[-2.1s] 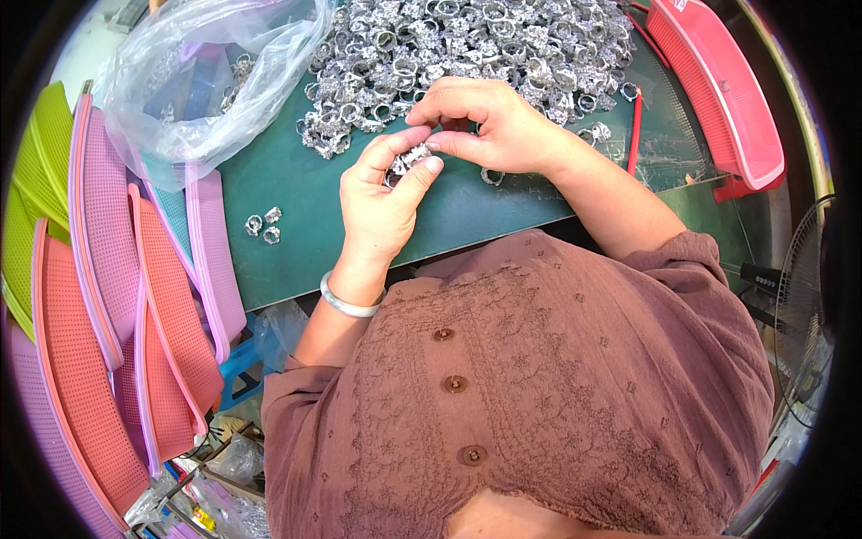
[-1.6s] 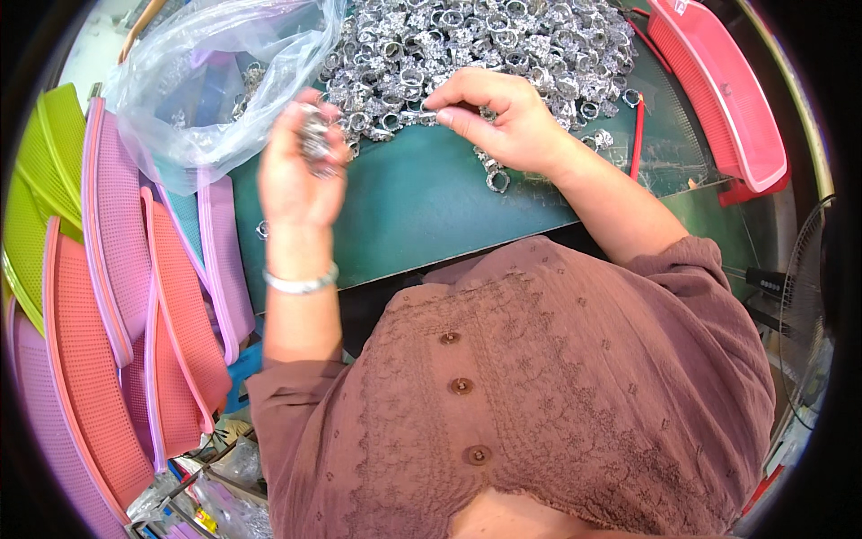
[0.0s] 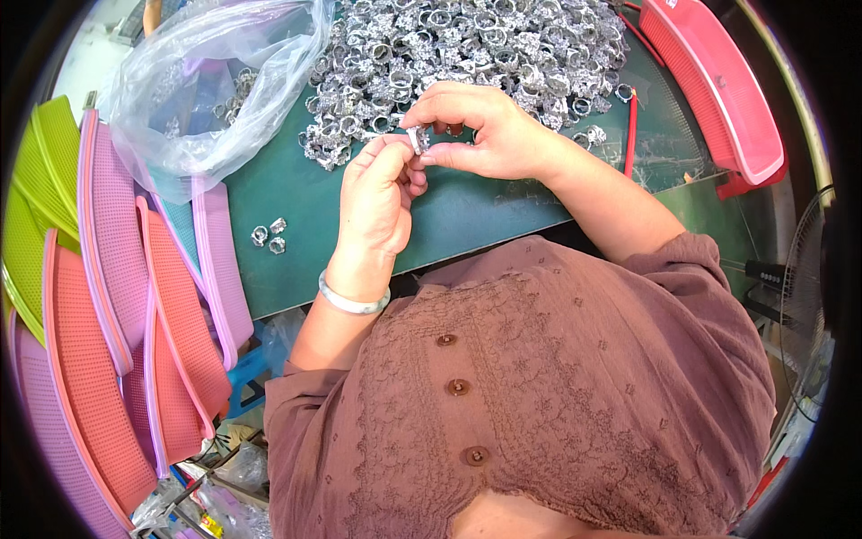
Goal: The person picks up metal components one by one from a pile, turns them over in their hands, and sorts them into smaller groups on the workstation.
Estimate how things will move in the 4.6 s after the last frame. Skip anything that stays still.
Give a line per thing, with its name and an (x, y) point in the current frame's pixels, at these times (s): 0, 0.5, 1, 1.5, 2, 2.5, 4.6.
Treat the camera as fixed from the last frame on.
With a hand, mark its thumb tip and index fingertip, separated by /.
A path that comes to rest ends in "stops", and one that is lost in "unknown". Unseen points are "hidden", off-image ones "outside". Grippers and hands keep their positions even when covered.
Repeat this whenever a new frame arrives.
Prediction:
left hand: (403, 142)/(410, 145) (399, 138)/(414, 148) (409, 140)/(419, 158) (392, 135)/(421, 157) (391, 140)/(422, 156) (386, 141)/(423, 159) (418, 160)/(414, 138)

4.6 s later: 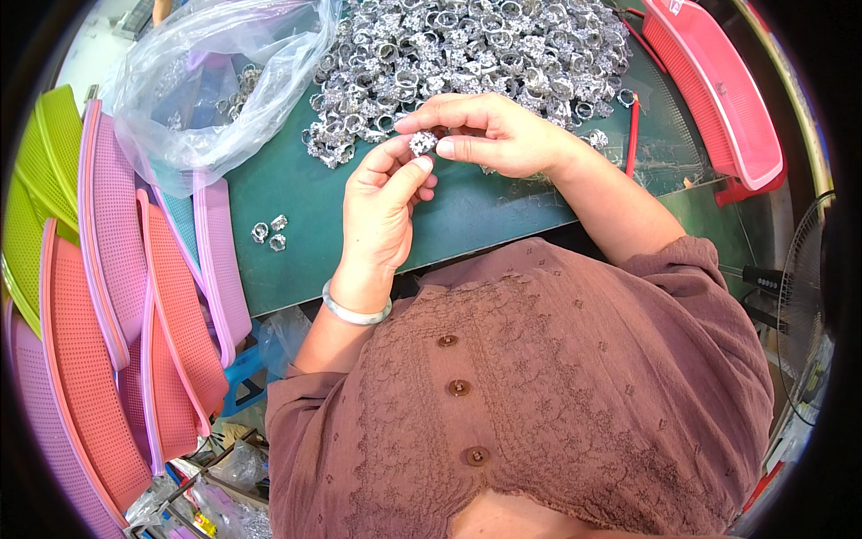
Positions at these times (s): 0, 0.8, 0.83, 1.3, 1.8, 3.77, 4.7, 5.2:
left hand: (422, 159)/(418, 138) (407, 152)/(419, 139) (407, 152)/(419, 139) (399, 150)/(403, 136) stops

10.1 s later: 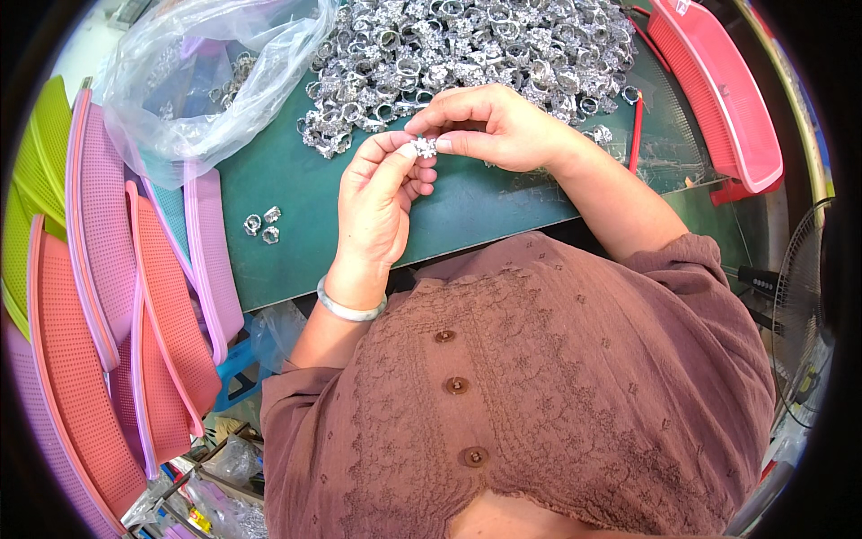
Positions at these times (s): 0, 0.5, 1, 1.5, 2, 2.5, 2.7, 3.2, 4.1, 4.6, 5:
ornate silver ring: (426, 147) (425, 148) (427, 154) (423, 154) (396, 159) (394, 163) (393, 164) (391, 168) stops
left hand: (406, 145)/(410, 139) (406, 147)/(410, 141) (408, 150)/(410, 137) (431, 161)/(410, 120) (409, 155)/(402, 126) (454, 124)/(436, 111) (431, 123)/(428, 116) (429, 138)/(412, 123) (427, 144)/(411, 130) stops
right hand: (443, 146)/(415, 133) (443, 147)/(414, 134) (445, 148)/(413, 130) (446, 147)/(412, 124) (458, 95)/(431, 72) (460, 78)/(436, 60) (454, 81)/(434, 64) (444, 131)/(421, 112) (443, 138)/(423, 120) stops

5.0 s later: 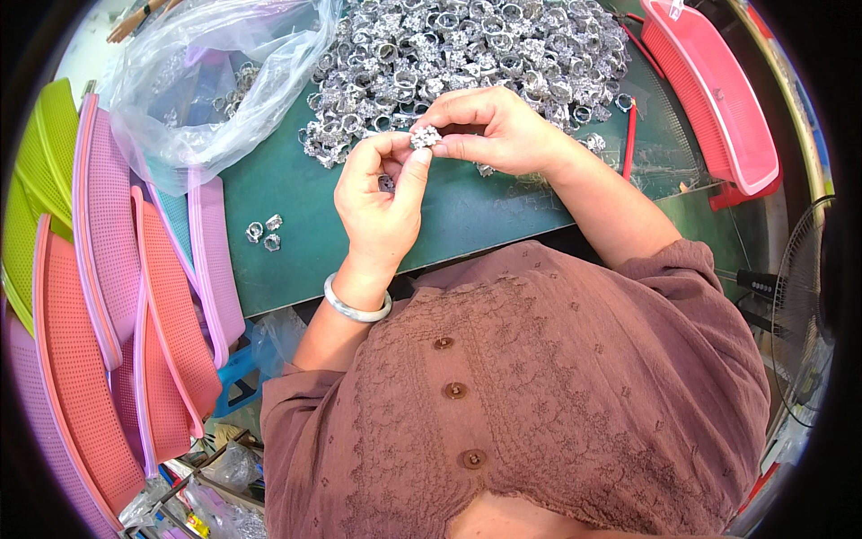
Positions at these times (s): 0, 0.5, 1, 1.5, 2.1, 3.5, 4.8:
ornate silver ring: (385, 183) (386, 184) (387, 186) (390, 183) (388, 183) (417, 154) (415, 160)
ornate silver ring: (424, 137) (425, 139) (426, 140) (434, 146) (423, 147) (464, 135) (464, 135)
left hand: (423, 152)/(409, 143) (422, 155)/(409, 140) (422, 157)/(408, 139) (426, 155)/(424, 155) (425, 159)/(415, 142) (422, 166)/(392, 117) (424, 169)/(373, 110)

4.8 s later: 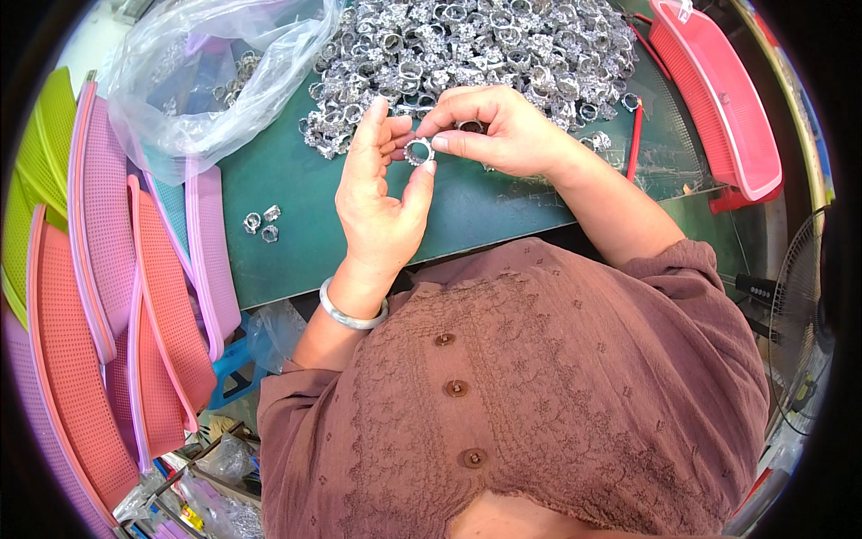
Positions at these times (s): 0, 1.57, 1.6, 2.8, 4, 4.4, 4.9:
ornate silver ring: (419, 152) (377, 212) (380, 215) (400, 224) hidden hidden hidden
ornate silver ring: (470, 128) (384, 183) (388, 185) (400, 197) hidden hidden hidden
ornate silver ring: hidden hidden hidden hidden (499, 165) (511, 165) (480, 171)
left hand: (428, 161)/(378, 99) (357, 157)/(389, 132) (361, 160)/(394, 136) (376, 168)/(412, 164) (186, 54)/(192, 44) (398, 120)/(393, 96) (470, 181)/(471, 156)
right hand: (438, 146)/(426, 139) (430, 176)/(409, 154) (429, 182)/(407, 161) (411, 195)/(407, 201) (513, 109)/(502, 95) (523, 155)/(518, 144) (486, 176)/(481, 166)

